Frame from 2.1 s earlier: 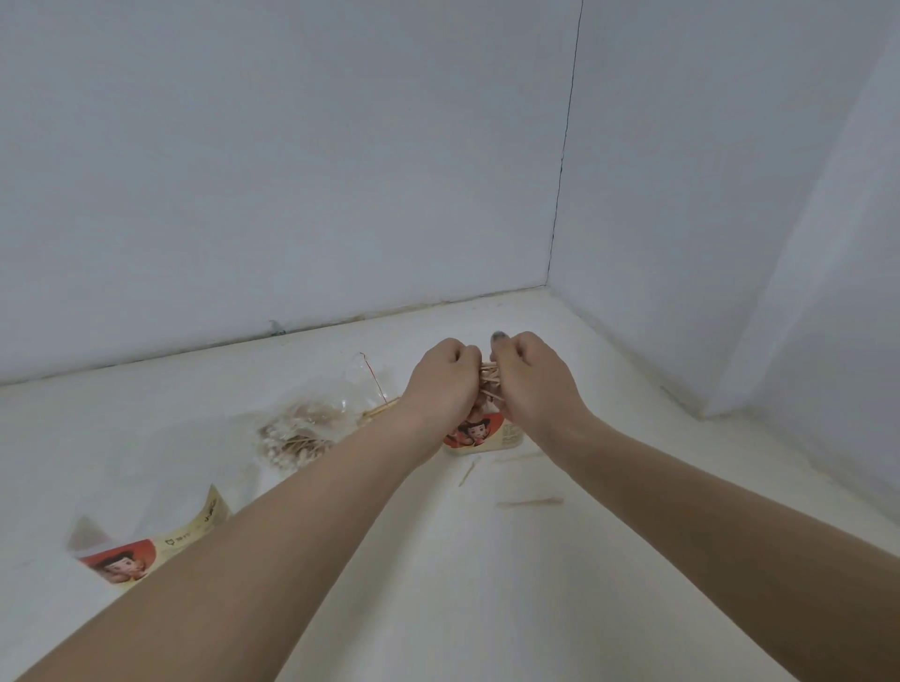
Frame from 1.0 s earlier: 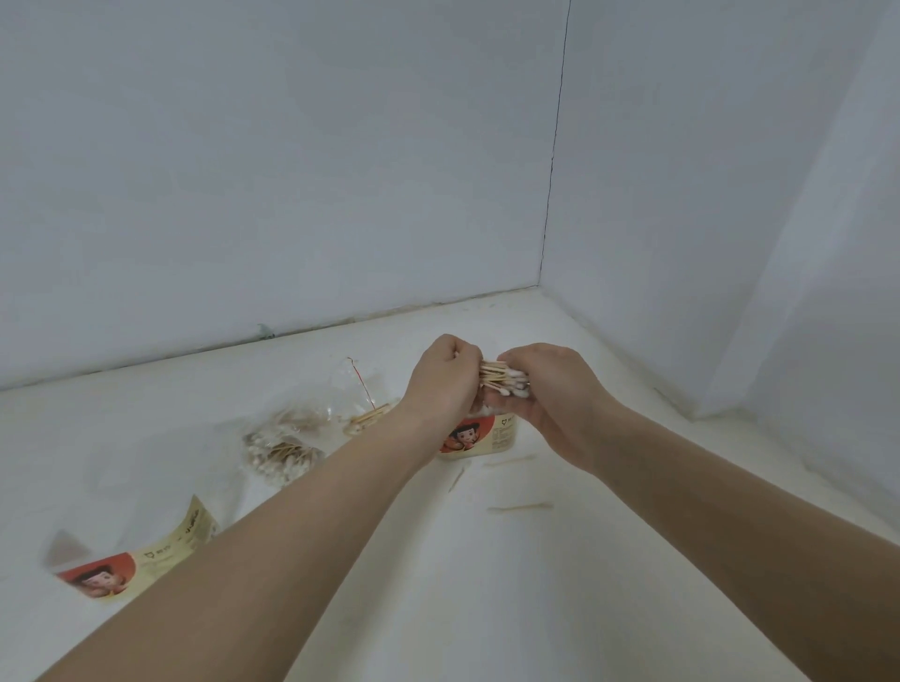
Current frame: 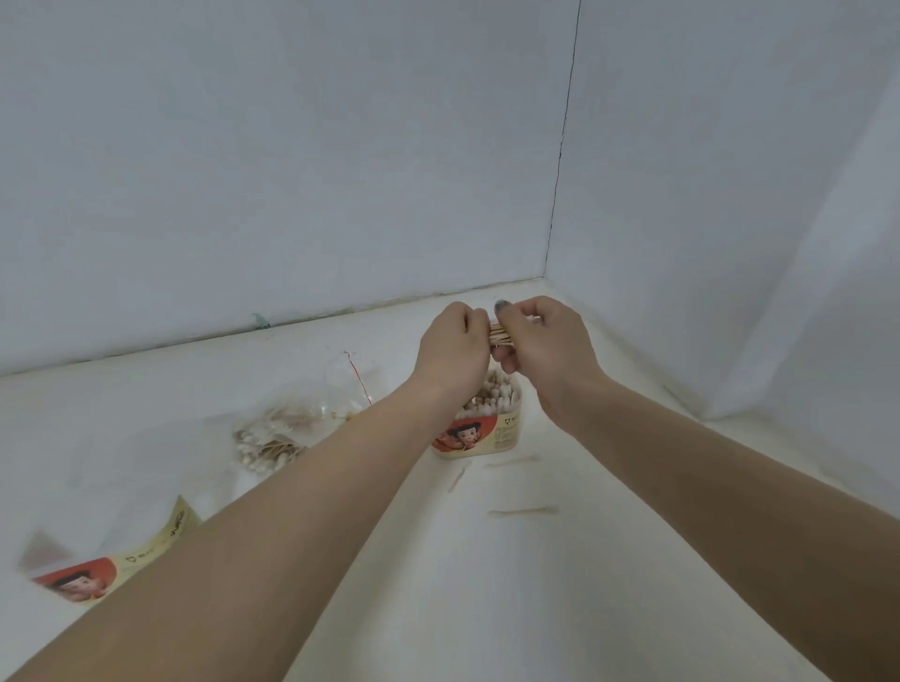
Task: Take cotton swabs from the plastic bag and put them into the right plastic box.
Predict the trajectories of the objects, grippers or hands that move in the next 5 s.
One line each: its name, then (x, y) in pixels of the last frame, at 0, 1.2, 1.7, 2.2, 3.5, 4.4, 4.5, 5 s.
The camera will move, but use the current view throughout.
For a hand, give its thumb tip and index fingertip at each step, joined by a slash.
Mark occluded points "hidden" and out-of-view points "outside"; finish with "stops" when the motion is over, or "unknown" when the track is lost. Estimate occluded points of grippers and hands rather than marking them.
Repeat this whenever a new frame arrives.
bunch of wooden cotton swabs: (499, 335) (526, 357) (522, 358) (516, 365) (507, 384) hidden hidden hidden
left hand: (476, 309)/(481, 336) (508, 397)/(510, 391) (517, 420)/(512, 396) (505, 415)/(502, 386) (503, 421)/(500, 386) (497, 419)/(481, 355) (496, 421)/(482, 355) (485, 420)/(479, 353)
right hand: (500, 302)/(501, 319) (526, 330)/(534, 342) (520, 329)/(530, 341) (511, 345)/(515, 352) (509, 353)/(501, 349) (503, 424)/(482, 389) (503, 415)/(496, 384) (498, 383)/(492, 335)

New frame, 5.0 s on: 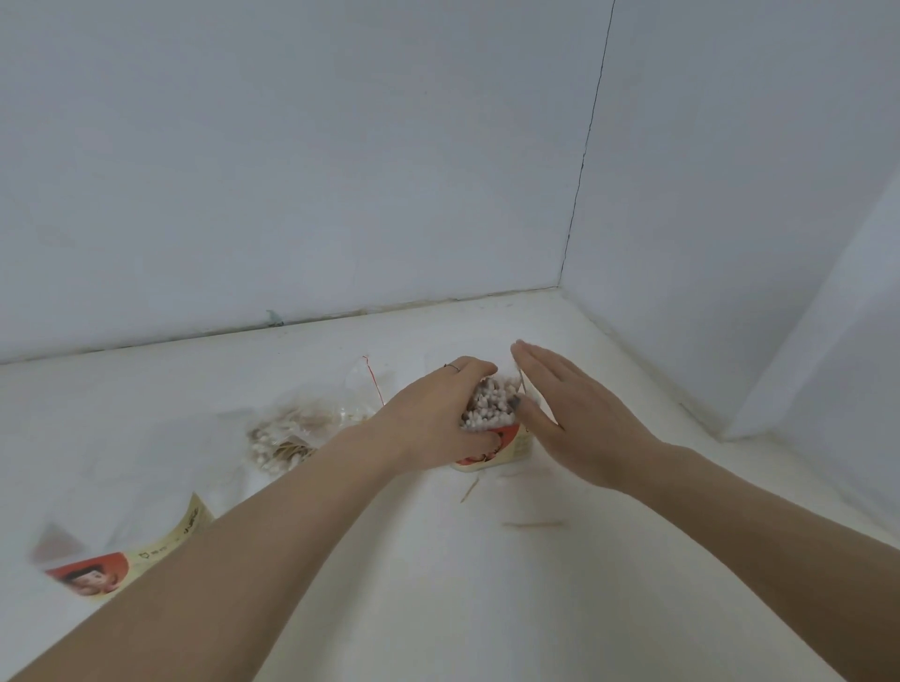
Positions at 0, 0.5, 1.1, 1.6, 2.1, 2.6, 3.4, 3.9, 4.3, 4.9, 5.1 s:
clear plastic bag of cotton swabs: (312, 423) (312, 423) (312, 423) (319, 427) (317, 436) (323, 438) (322, 442) (304, 446) stops
bunch of wooden cotton swabs: hidden hidden (379, 425) (365, 439) (354, 450) (358, 451) (392, 440) (474, 475) (504, 508) (516, 529) (504, 530)
left hand: (501, 429)/(497, 361) (499, 435)/(497, 377) (318, 355)/(320, 304) (305, 459)/(317, 387) (311, 453)/(316, 406) (311, 467)/(316, 411) (280, 448)/(293, 404) (407, 496)/(432, 391) (482, 578)/(470, 474) (481, 544)/(471, 505) (482, 530)/(479, 491)
right hand: (517, 393)/(511, 344) (523, 406)/(522, 409) (433, 394)/(399, 383) (366, 422)/(356, 418) (341, 451)/(343, 443) (353, 462)/(345, 460) (393, 448)/(397, 464) (468, 472)/(486, 491) (505, 525)/(486, 492) (520, 575)/(536, 476) (520, 561)/(517, 495)

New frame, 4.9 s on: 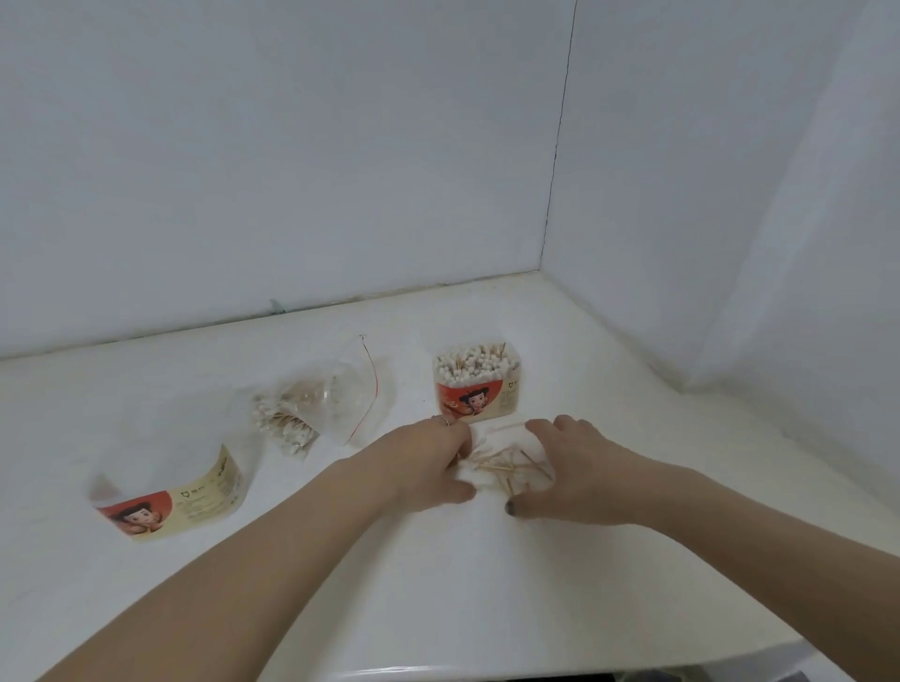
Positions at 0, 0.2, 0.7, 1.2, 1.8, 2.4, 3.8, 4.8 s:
bunch of wooden cotton swabs: (502, 467) (493, 468) (485, 474) (480, 475) (473, 472) (468, 475) (482, 456) (496, 379)
left hand: (473, 482)/(464, 452) (474, 470)/(470, 440) (472, 478)/(480, 442) (465, 485)/(467, 455) (465, 481)/(455, 452) (462, 486)/(443, 435) (461, 463)/(449, 449) (515, 392)/(497, 395)
right hand: (506, 501)/(519, 424) (507, 491)/(503, 440) (514, 471)/(496, 465) (510, 469)/(490, 463) (532, 437)/(512, 423) (515, 464)/(465, 421) (509, 490)/(472, 431) (508, 356)/(506, 372)

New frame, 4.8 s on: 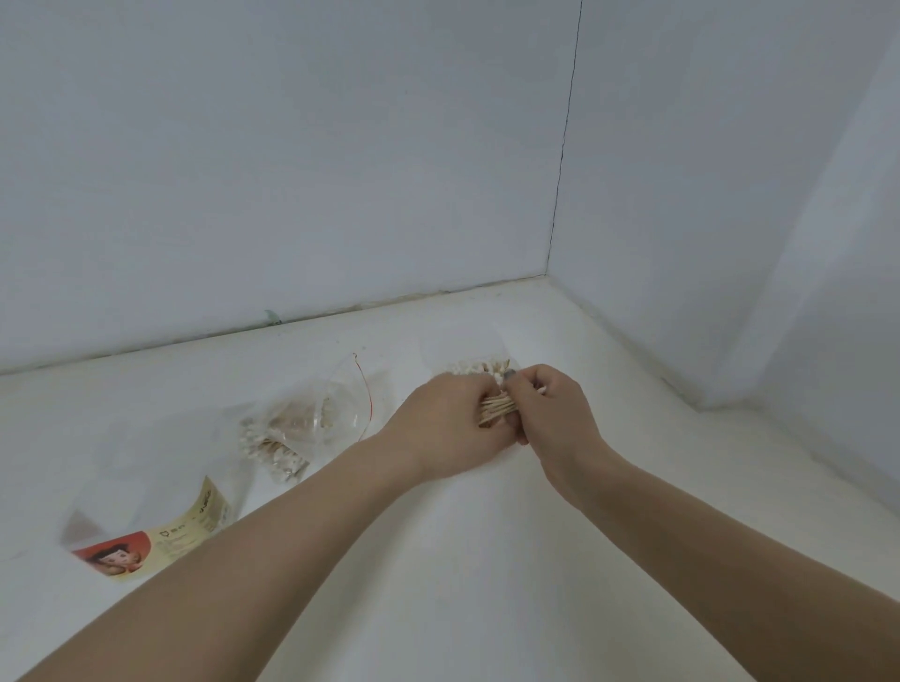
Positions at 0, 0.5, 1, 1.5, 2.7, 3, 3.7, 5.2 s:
lidded plastic box full of cotton swabs: (478, 370) (478, 370) (478, 370) (478, 370) (492, 407) (496, 408) (488, 408) (481, 406)
bunch of wooden cotton swabs: (499, 405) (496, 379) (502, 355) (506, 338) (527, 338) (521, 340) (510, 354) (502, 370)
left hand: (519, 421)/(500, 422) (470, 340)/(484, 367) (478, 338)/(484, 355) (486, 310)/(493, 332) (502, 364)/(497, 387) (502, 371)/(501, 394) (501, 375)/(489, 392) (503, 385)/(488, 367)
right hand: (512, 377)/(510, 396) (503, 357)/(498, 372) (504, 333)/(500, 348) (506, 316)/(500, 327) (535, 305)/(540, 323) (529, 301)/(536, 320) (526, 317)/(534, 333) (495, 331)/(507, 346)

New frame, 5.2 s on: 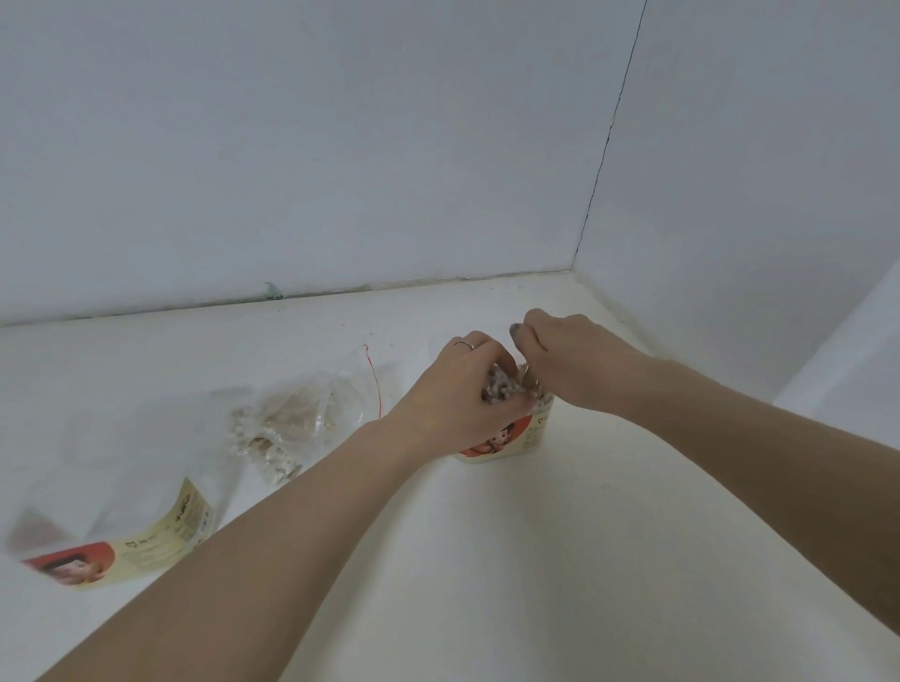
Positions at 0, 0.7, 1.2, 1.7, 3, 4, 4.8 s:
left hand: (531, 395)/(514, 373) (532, 409)/(501, 366) (528, 410)/(505, 363) (527, 413)/(538, 368) (520, 363)/(523, 361) (441, 320)/(432, 343) (483, 353)/(491, 368)
right hand: (526, 332)/(537, 350) (559, 335)/(546, 299) (532, 386)/(512, 352) (554, 392)/(532, 357) (561, 409)/(536, 370) (539, 412)/(522, 371) (578, 335)/(541, 330)

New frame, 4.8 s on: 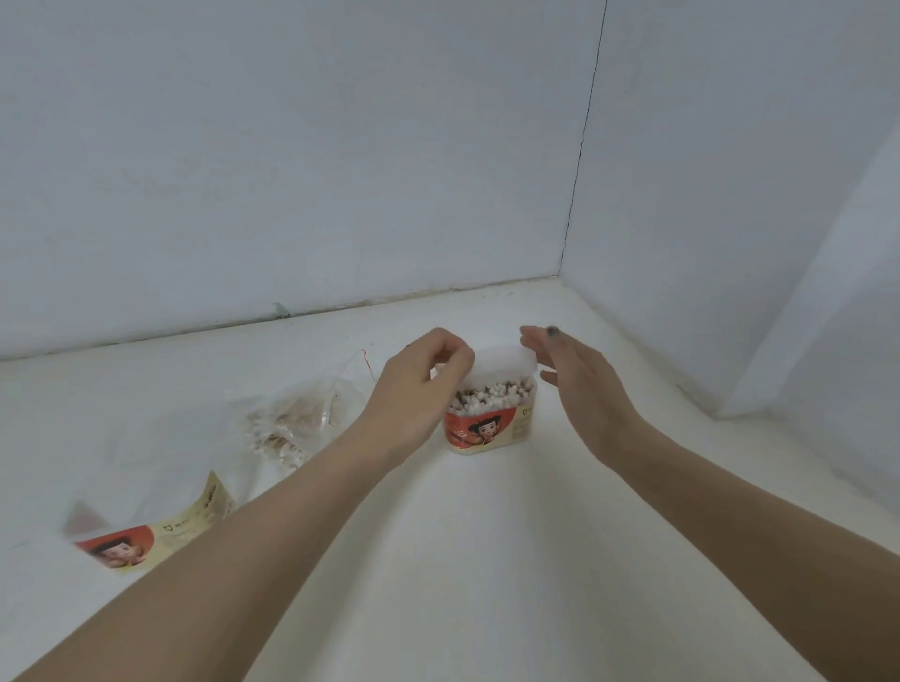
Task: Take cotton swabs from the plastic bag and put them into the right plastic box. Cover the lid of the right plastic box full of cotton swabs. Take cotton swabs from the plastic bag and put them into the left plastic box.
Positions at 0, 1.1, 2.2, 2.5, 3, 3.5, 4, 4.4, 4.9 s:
clear plastic bag of cotton swabs: (302, 418) (302, 418) (302, 418) (302, 418) (312, 422) (372, 365) (226, 364) (145, 406) (217, 424)
lidded plastic box full of cotton swabs: (488, 409) (488, 400) (488, 386) stops
empty plastic box with red and yellow label: (150, 522) (150, 522) (150, 522) (150, 522) (181, 516) (296, 458) (284, 457) stops
left hand: (465, 349)/(473, 362) (473, 412)/(468, 350) (309, 341)/(297, 286) (184, 451)/(146, 392) (225, 500)/(181, 435) (320, 442)/(289, 376) (120, 346)/(222, 393) (73, 398)/(138, 420) (103, 391)/(195, 424)
right hand: (549, 329)/(519, 327) (537, 377)/(519, 351) (329, 360)/(323, 341) (290, 404)/(338, 380) (317, 397)/(314, 397) (289, 260)/(271, 264) (87, 229)/(72, 232) (51, 339)/(34, 332) (204, 419)/(191, 407)

